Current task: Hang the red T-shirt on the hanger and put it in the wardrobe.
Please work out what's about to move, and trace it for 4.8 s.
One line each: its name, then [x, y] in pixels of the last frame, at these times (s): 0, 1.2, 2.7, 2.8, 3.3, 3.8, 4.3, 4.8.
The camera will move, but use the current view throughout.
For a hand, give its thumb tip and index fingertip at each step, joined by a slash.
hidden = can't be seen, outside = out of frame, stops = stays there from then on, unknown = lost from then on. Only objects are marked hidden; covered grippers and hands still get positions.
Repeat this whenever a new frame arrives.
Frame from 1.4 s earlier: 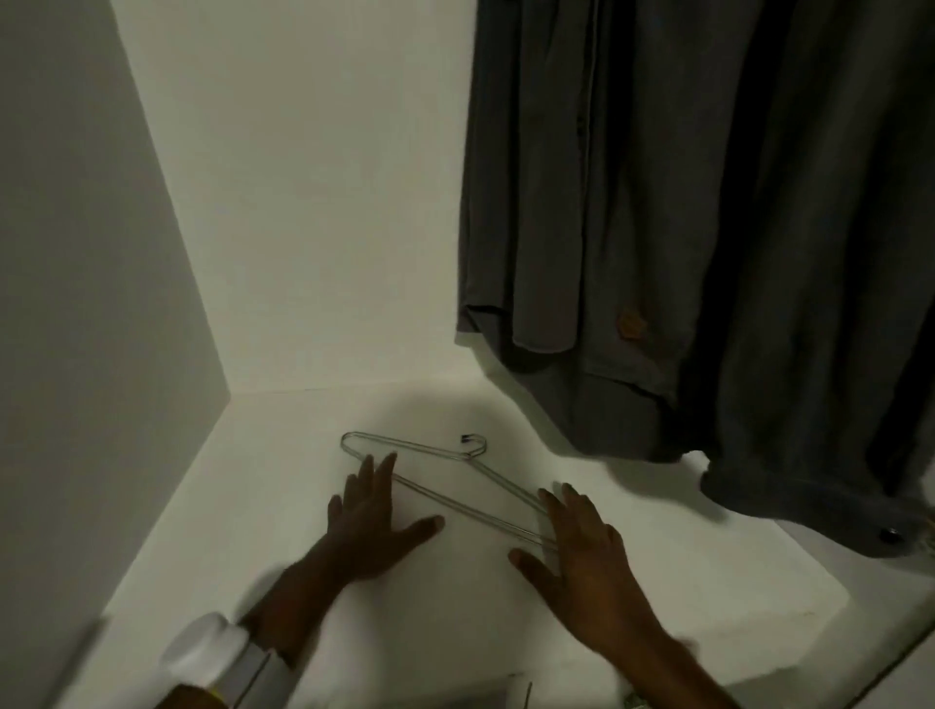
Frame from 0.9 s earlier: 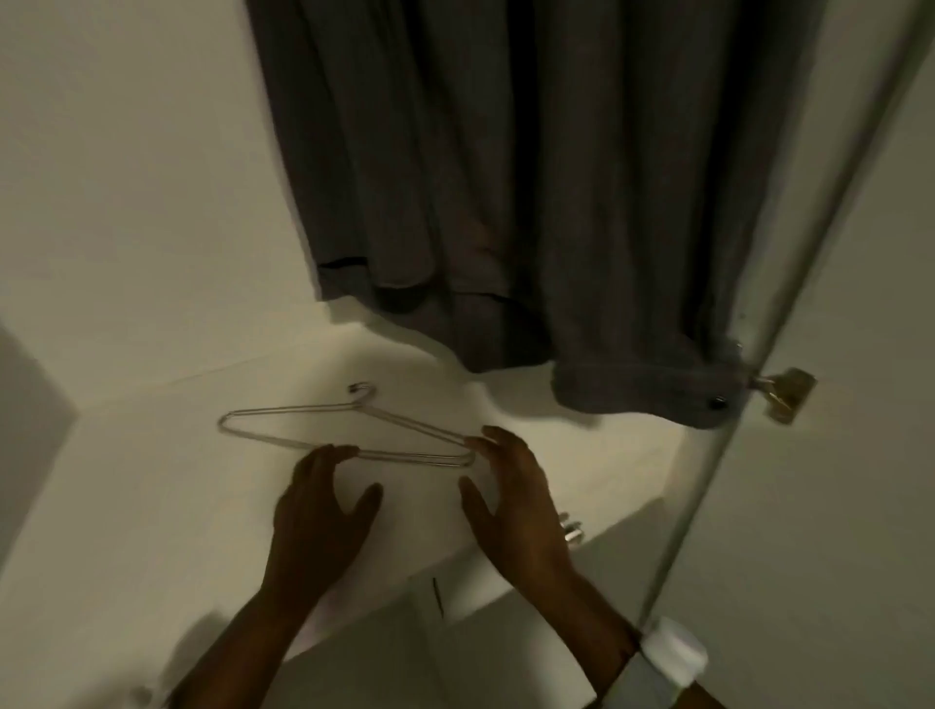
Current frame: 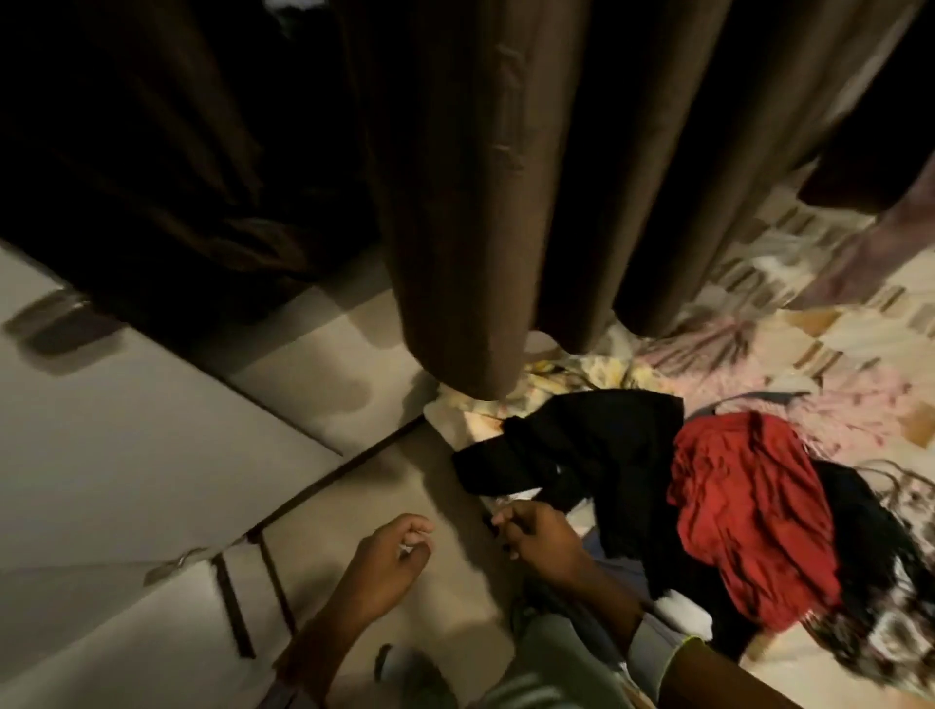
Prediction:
red T-shirt: [755, 512] [747, 458] hidden hidden hidden hidden outside outside
left hand: [429, 547]/[436, 532] [647, 528]/[648, 424] unknown
right hand: [506, 528]/[492, 534] [664, 452]/[650, 464] outside outside outside outside outside [137, 328]/[167, 252]

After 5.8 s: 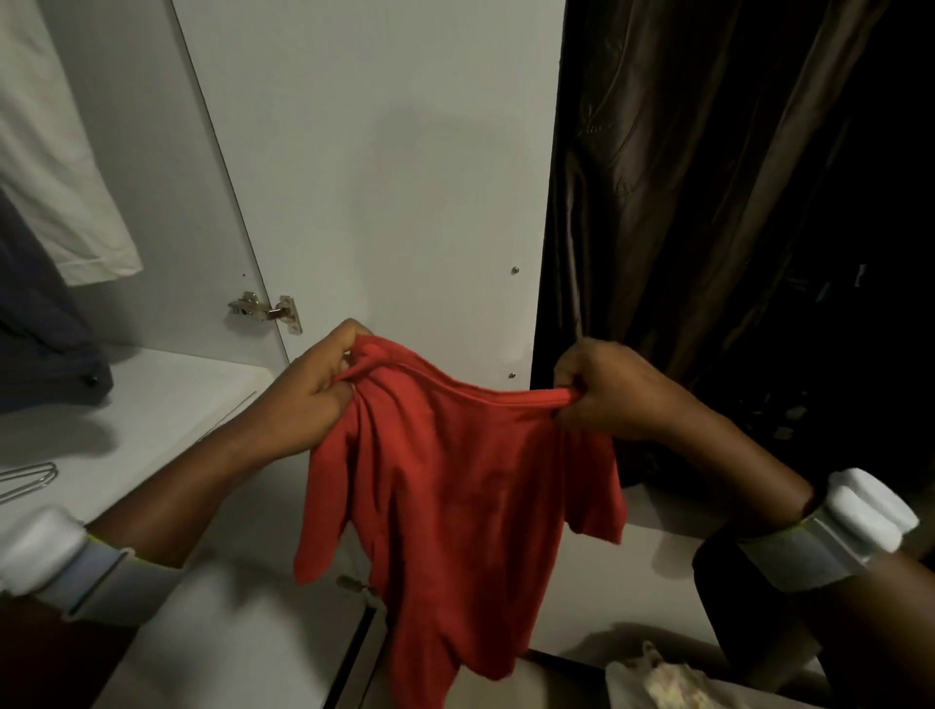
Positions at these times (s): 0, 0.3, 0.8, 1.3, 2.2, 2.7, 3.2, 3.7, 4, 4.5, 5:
red T-shirt: [465, 504] [419, 552] [133, 573] outside outside outside outside outside outside [452, 648] [473, 653]
wire hanger: [25, 478] [25, 478] [25, 478] [25, 478] outside outside outside [487, 405] [600, 440] [482, 529] [505, 577]
left hand: [345, 381]/[372, 370] [275, 458]/[313, 453] outside outside outside outside outside [285, 608]/[299, 603] [423, 605]/[432, 602] [423, 509]/[434, 503] [384, 535]/[396, 522]
right hand: [566, 416]/[568, 411] [496, 462]/[498, 463] [272, 415]/[245, 438] outside outside outside [62, 448]/[39, 445] [506, 454]/[500, 445] [609, 471]/[617, 462] [527, 560]/[512, 568] [528, 569]/[520, 584]

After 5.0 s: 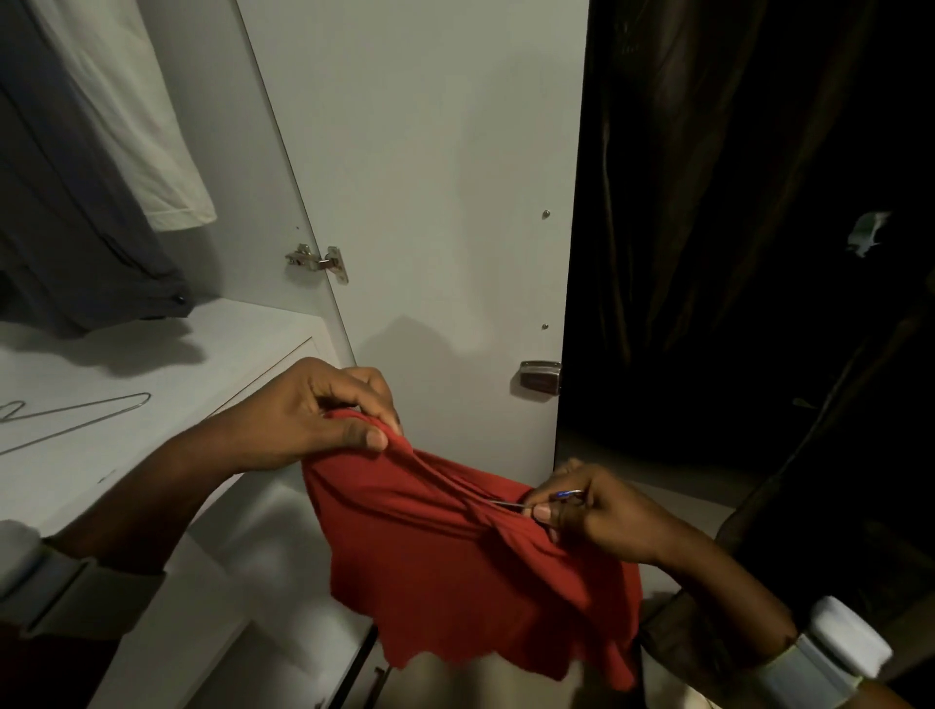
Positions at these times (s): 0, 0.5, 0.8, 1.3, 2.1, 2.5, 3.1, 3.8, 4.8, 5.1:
red T-shirt: [467, 563] [545, 578] [542, 556] [487, 555] [499, 589] [476, 546] [459, 514] [475, 498] [417, 516] [409, 532]
wire hanger: [511, 507] [546, 484] hidden hidden [476, 488] [465, 419] [418, 390] [415, 397] [314, 408] [311, 419]
left hand: [387, 446]/[398, 436] [416, 423]/[433, 406] [418, 413]/[415, 415] [453, 365]/[468, 349] [452, 435]/[461, 401] [473, 421]/[472, 428] [392, 382]/[398, 382] [422, 412]/[389, 411] [296, 458]/[280, 432] [287, 468]/[272, 439]
right hand: [535, 503]/[526, 516] [563, 478]/[547, 477] [588, 487]/[574, 488] [553, 495]/[545, 493] [489, 472]/[485, 477] [470, 413]/[474, 392] [569, 390]/[552, 371] [542, 307]/[538, 318] [578, 416]/[599, 422] [595, 361]/[632, 386]

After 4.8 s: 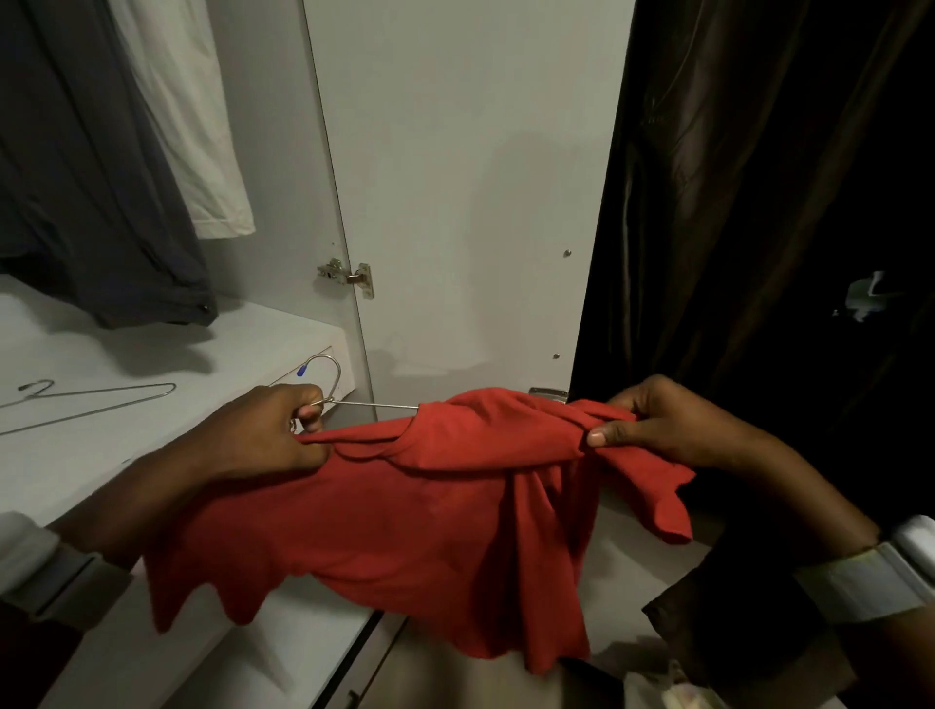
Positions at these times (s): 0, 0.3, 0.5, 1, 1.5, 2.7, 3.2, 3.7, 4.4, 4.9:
red T-shirt: [431, 519] [422, 534] [428, 542] [426, 548] [402, 561] [216, 63] outside outside outside hidden
wire hanger: [343, 409] [338, 420] [345, 430] [370, 421] [402, 438] outside hidden outside hidden hidden
left hand: [323, 454]/[310, 428] [312, 463]/[301, 435] [313, 486]/[302, 448] [378, 440]/[322, 430] [413, 413]/[395, 439] outside unknown
right hand: [588, 439]/[606, 447] [607, 390]/[638, 416] [633, 368]/[650, 387] [616, 418]/[629, 433] [496, 455]/[515, 449] outside unknown

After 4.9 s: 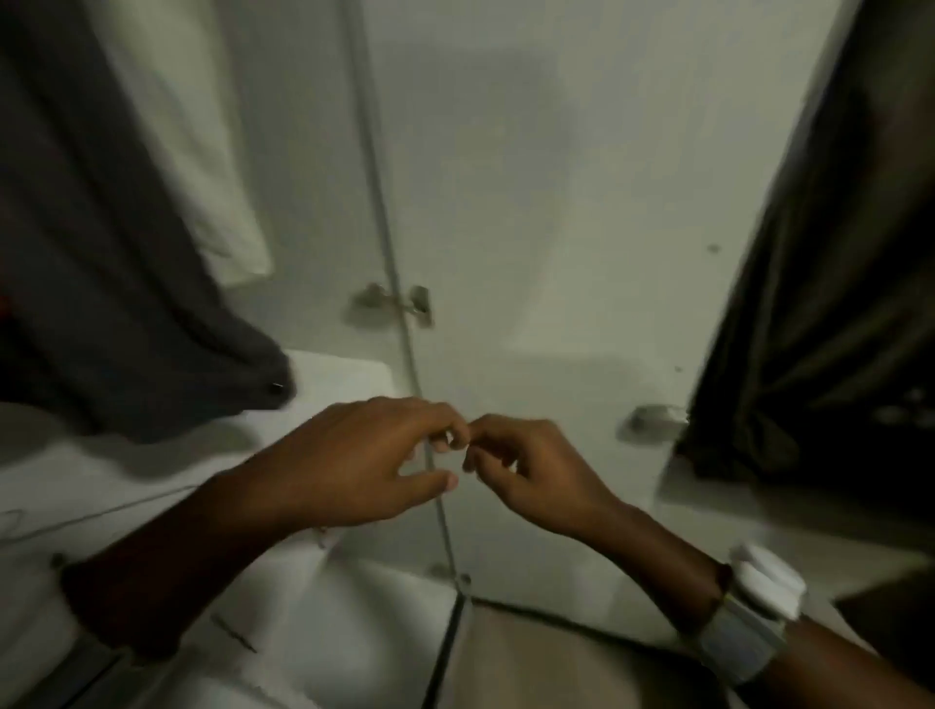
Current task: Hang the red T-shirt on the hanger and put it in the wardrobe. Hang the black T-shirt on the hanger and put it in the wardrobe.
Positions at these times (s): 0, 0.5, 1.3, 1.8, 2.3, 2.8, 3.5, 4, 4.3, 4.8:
left hand: [464, 488]/[478, 441] outside outside outside outside outside outside outside outside outside/[882, 694]
right hand: [476, 466]/[454, 460] outside outside outside outside outside outside outside outside outside/[903, 604]

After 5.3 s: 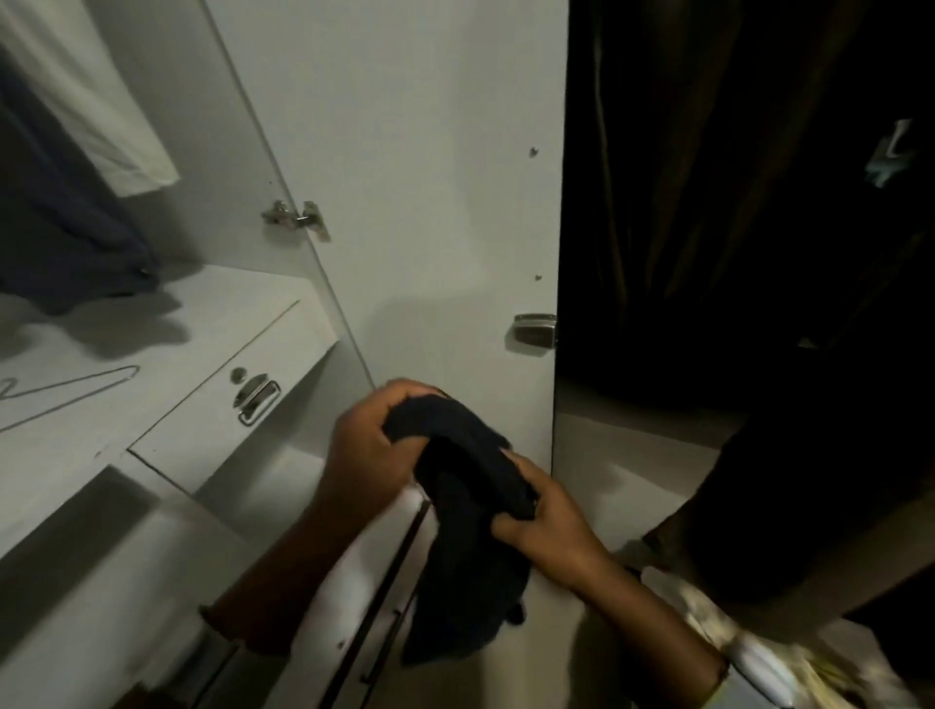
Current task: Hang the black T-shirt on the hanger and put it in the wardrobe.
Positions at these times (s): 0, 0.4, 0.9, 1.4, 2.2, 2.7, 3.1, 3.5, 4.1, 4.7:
wire hanger: [51, 398] [51, 398] [51, 398] [51, 398] [51, 398] [51, 398] [51, 398] [24, 439] [12, 367] [16, 309]
black NASA T-shirt: [465, 519] [345, 440] [379, 416] [414, 420] [147, 497] [34, 532] [72, 534] [76, 521] [65, 541] [52, 563]
left hand: [432, 422]/[445, 406] [345, 245]/[326, 260] [335, 356]/[310, 285] [220, 344]/[227, 343] [73, 327]/[67, 330] outside outside outside outside outside
right hand: [490, 529]/[488, 453] [390, 472]/[390, 369] [373, 181]/[393, 220] [578, 80]/[569, 84] [248, 432]/[262, 432] [59, 356]/[69, 385] [39, 364]/[69, 369] outside/[17, 381] outside outside

